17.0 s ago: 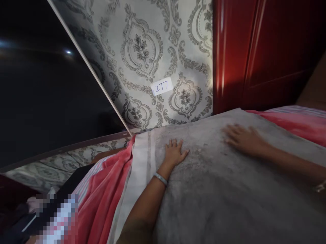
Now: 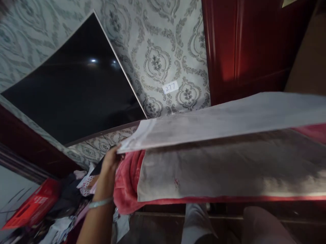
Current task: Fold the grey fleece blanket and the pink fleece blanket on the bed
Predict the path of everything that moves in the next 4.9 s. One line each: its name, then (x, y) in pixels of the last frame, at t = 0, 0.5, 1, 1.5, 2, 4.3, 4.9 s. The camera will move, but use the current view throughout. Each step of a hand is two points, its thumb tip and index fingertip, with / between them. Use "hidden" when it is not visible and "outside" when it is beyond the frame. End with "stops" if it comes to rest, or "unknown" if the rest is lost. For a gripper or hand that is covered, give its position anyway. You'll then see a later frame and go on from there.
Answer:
grey fleece blanket: hidden (221, 150) (222, 151) (221, 151) (220, 151) (222, 150) (211, 150)

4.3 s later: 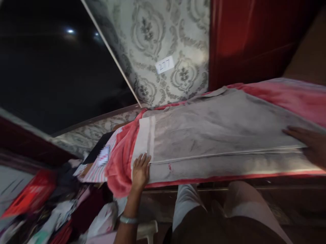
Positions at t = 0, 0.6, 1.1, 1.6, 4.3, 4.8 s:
grey fleece blanket: (216, 134) (202, 136) (197, 135) (205, 134) (196, 140) (196, 140)
left hand: (148, 164)/(151, 157) (161, 158)/(164, 151) (193, 154)/(199, 150) (190, 154)/(199, 149) (226, 158)/(238, 152) (227, 155)/(239, 148)
right hand: (302, 146)/(284, 130) (317, 141)/(303, 138) (317, 146)/(303, 141) outside/(307, 141) (215, 100)/(214, 100) (230, 115)/(228, 109)

